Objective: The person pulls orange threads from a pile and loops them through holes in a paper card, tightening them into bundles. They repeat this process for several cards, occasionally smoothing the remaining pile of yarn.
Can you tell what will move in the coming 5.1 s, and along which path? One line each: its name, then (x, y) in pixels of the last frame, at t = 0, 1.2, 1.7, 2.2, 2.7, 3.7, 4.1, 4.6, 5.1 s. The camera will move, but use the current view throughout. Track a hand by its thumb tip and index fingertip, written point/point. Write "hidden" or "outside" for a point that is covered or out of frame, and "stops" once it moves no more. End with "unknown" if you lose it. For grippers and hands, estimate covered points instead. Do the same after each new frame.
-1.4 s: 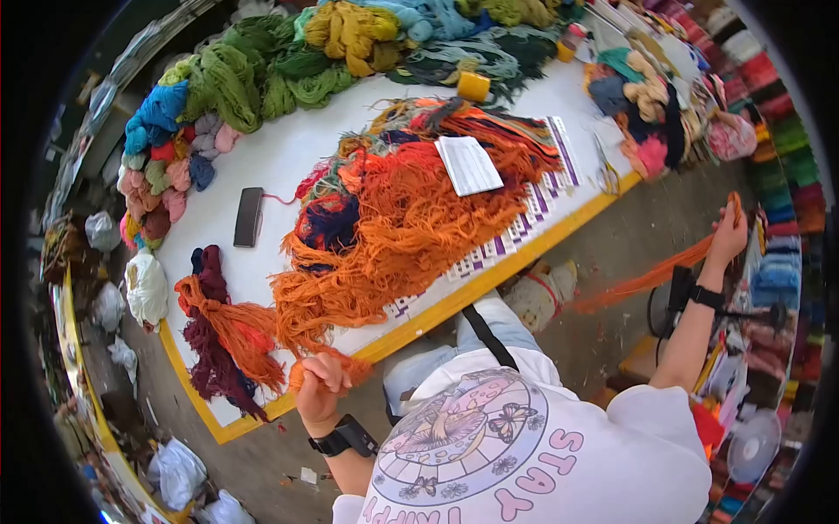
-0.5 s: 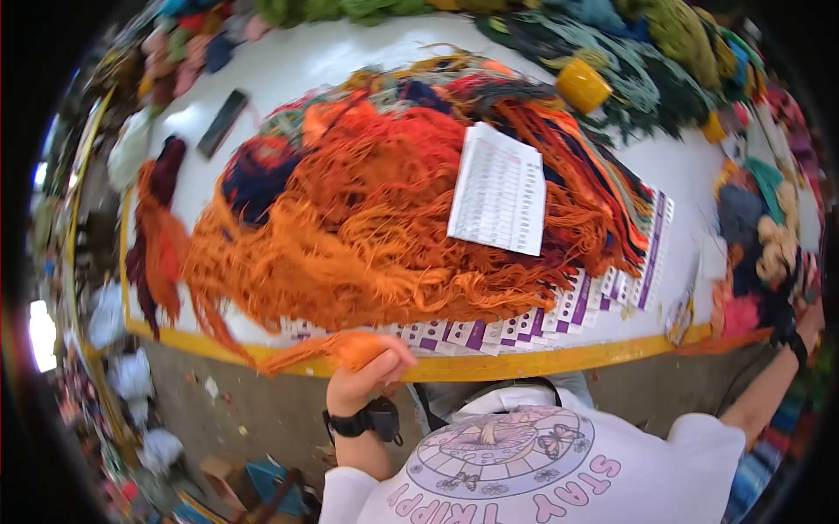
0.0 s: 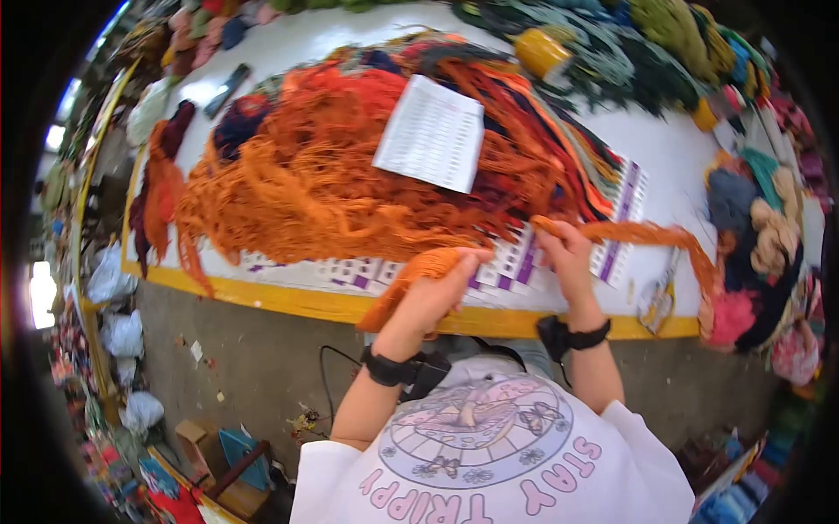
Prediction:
thick orange thread hank: (425, 266) (484, 245) (481, 243) (440, 234) (472, 239) (328, 214) (474, 245) (471, 245) (412, 284)
thin orange thread bundle: (623, 233) (647, 238) (641, 236) (627, 256) (631, 263) (450, 227) (424, 211) (423, 210) (354, 202)
white and purple punched card: (509, 259) (538, 272) (529, 273) (511, 267) (509, 268) (507, 272) (510, 276) (508, 274) (458, 295)
left hand: (472, 258)/(488, 260) (523, 255)/(522, 249) (514, 250)/(512, 246) (477, 249)/(470, 246) (501, 241)/(509, 251) (373, 196)/(365, 175) (508, 256)/(511, 250) (494, 250)/(499, 247) (400, 241)/(451, 241)
right hand: (541, 232)/(536, 225) (537, 254)/(537, 247) (539, 253)/(535, 252) (545, 239)/(537, 239) (544, 245)/(538, 242) (534, 247)/(534, 236) (525, 258)/(528, 245) (530, 259)/(532, 247) (471, 274)/(467, 265)

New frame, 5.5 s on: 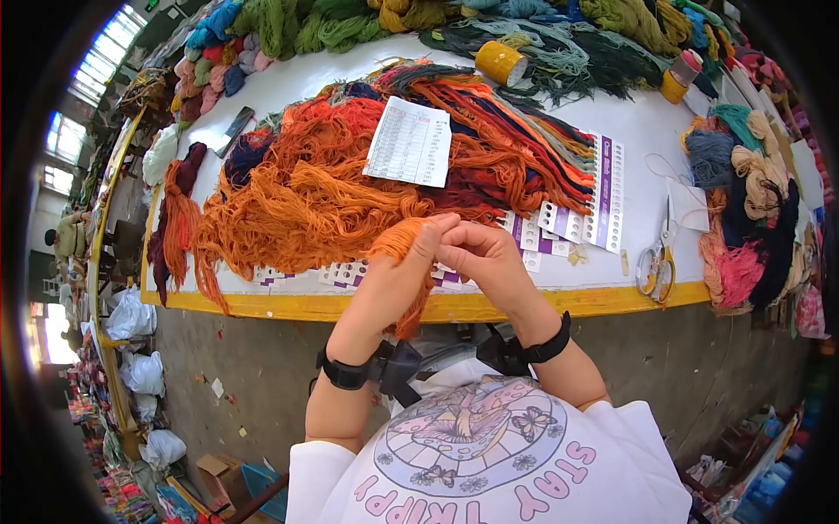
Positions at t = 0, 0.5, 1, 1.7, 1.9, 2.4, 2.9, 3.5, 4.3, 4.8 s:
thick orange thread hank: (400, 241) (416, 248) (415, 251) (420, 252) (425, 254) (428, 252) (427, 252) (432, 254) (436, 256) (423, 247)
left hand: (429, 225)/(449, 223) (385, 195)/(454, 206) (410, 211)/(448, 215) (413, 205)/(451, 209) (420, 208)/(455, 212) (417, 208)/(453, 205) (413, 206)/(453, 206) (419, 207)/(461, 209) (415, 209)/(462, 205) (455, 235)/(456, 203)
right hand: (441, 249)/(436, 250) (452, 230)/(446, 233) (462, 229)/(454, 231) (458, 234)/(451, 238) (448, 238)/(443, 237) (475, 218)/(464, 218) (467, 226)/(460, 223) (455, 232)/(451, 231) (458, 228)/(454, 232) (456, 234)/(452, 239)

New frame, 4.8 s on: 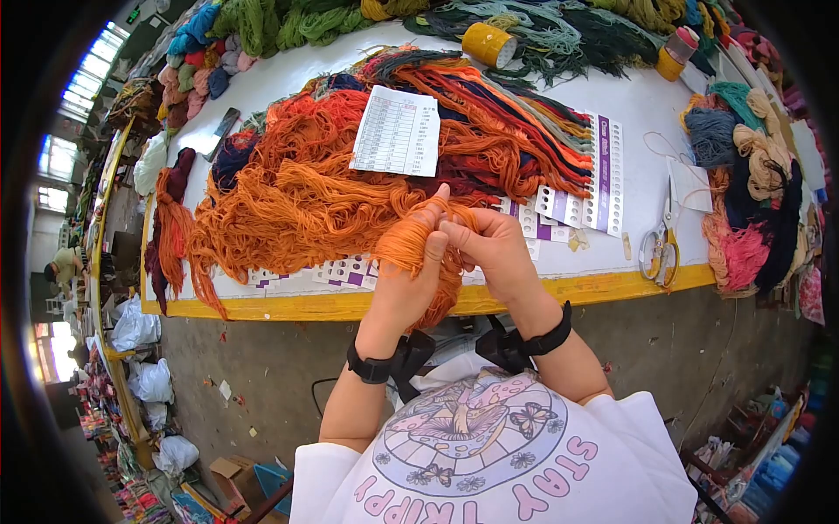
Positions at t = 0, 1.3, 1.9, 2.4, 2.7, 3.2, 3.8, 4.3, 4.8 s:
thick orange thread hank: (412, 244) (422, 263) (422, 260) (421, 258) (422, 261) (417, 260) (417, 261) (415, 259) (415, 253)
left hand: (444, 229)/(445, 194) (419, 220)/(457, 216) (429, 224)/(445, 216) (433, 228)/(443, 217) (402, 212)/(435, 213) (423, 226)/(444, 220) (402, 214)/(439, 215) (424, 227)/(433, 218) (432, 229)/(437, 224)
right hand: (446, 228)/(442, 233) (448, 245)/(435, 237) (467, 226)/(446, 224) (448, 236)/(446, 240) (462, 231)/(452, 234) stops

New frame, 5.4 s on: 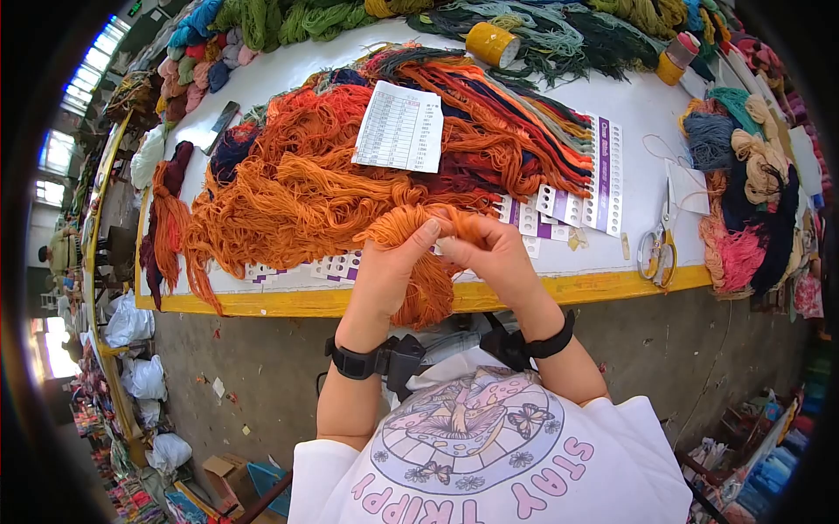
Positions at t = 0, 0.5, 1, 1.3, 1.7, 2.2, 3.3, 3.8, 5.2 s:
thick orange thread hank: (417, 241) (422, 249) (423, 251) (418, 252) (424, 249) (421, 243) (310, 346) (385, 268) (486, 206)
thin orange thread bundle: hidden hidden hidden hidden hidden hidden (639, 212) (649, 174) (622, 187)
left hand: (432, 219)/(444, 218) (406, 205)/(444, 206) (408, 208)/(449, 209) (395, 208)/(436, 206) (420, 215)/(450, 208) (426, 219)/(450, 207) (206, 401)/(209, 402) (409, 258)/(424, 265) (517, 209)/(520, 214)
right hand: (452, 236)/(443, 233) (472, 216)/(463, 228) (447, 228)/(446, 228) (466, 211)/(454, 211) (439, 236)/(439, 234) (448, 228)/(443, 230) (769, 162)/(775, 160) (588, 168)/(577, 176) (538, 208)/(537, 203)

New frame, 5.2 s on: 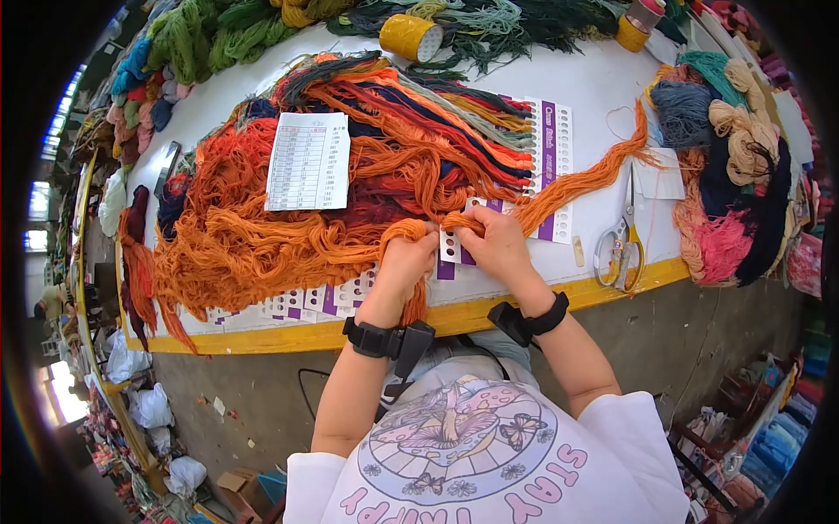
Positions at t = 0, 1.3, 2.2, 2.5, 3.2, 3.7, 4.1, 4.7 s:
thick orange thread hank: (404, 233) (387, 239) (366, 248) (382, 247) (379, 238) (264, 252) (381, 243) (386, 238)
thin orange thread bundle: (564, 191) (555, 200) (537, 210) (534, 207) (494, 219) (356, 236) (329, 228) (328, 226)
white and purple punched card: (459, 246) (449, 256) stops
left hand: (439, 232)/(444, 235) (421, 241)/(413, 240) (378, 231)/(392, 240) (434, 252)/(427, 260) (398, 224)/(414, 216) (298, 228)/(287, 209) (417, 243)/(420, 233) (416, 242)/(418, 235)
right hand: (460, 230)/(462, 221) (453, 227)/(456, 226) (449, 226)/(456, 225) (446, 242)/(451, 219) (459, 231)/(455, 224) (447, 228)/(446, 217) (445, 240)/(450, 226) (451, 238)/(451, 228)

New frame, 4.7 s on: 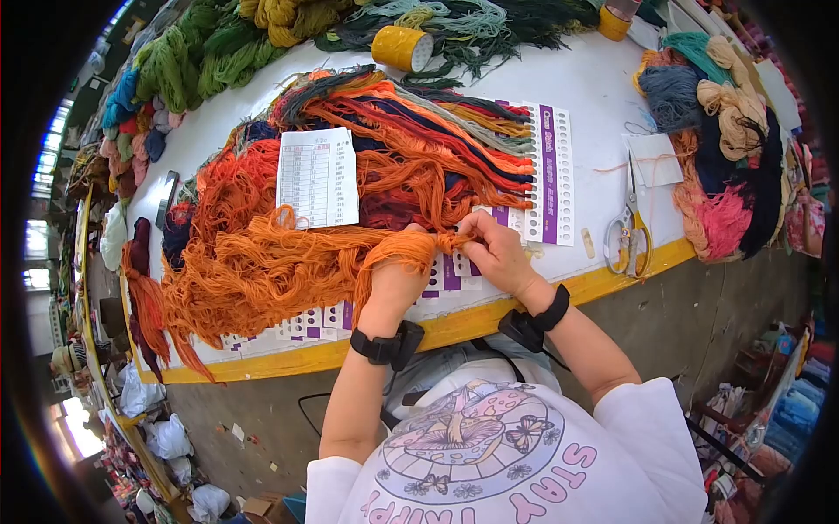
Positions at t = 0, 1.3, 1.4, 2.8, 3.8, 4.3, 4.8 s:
thick orange thread hank: (401, 249) (343, 337) (341, 328) (359, 319) stops
thin orange thread bundle: (343, 242) (271, 276) stops
white and purple punched card: (465, 263) (437, 328) stops
left hand: (431, 250)/(433, 244) (312, 307)/(360, 279) (320, 306)/(359, 281) (349, 289)/(368, 280) (354, 288)/(376, 279) stops
right hand: (466, 243)/(465, 233) (356, 326)/(355, 324) (369, 313)/(365, 309) (396, 284)/(386, 286) (405, 269)/(384, 290) (399, 276)/(388, 284) (394, 282)/(383, 284)

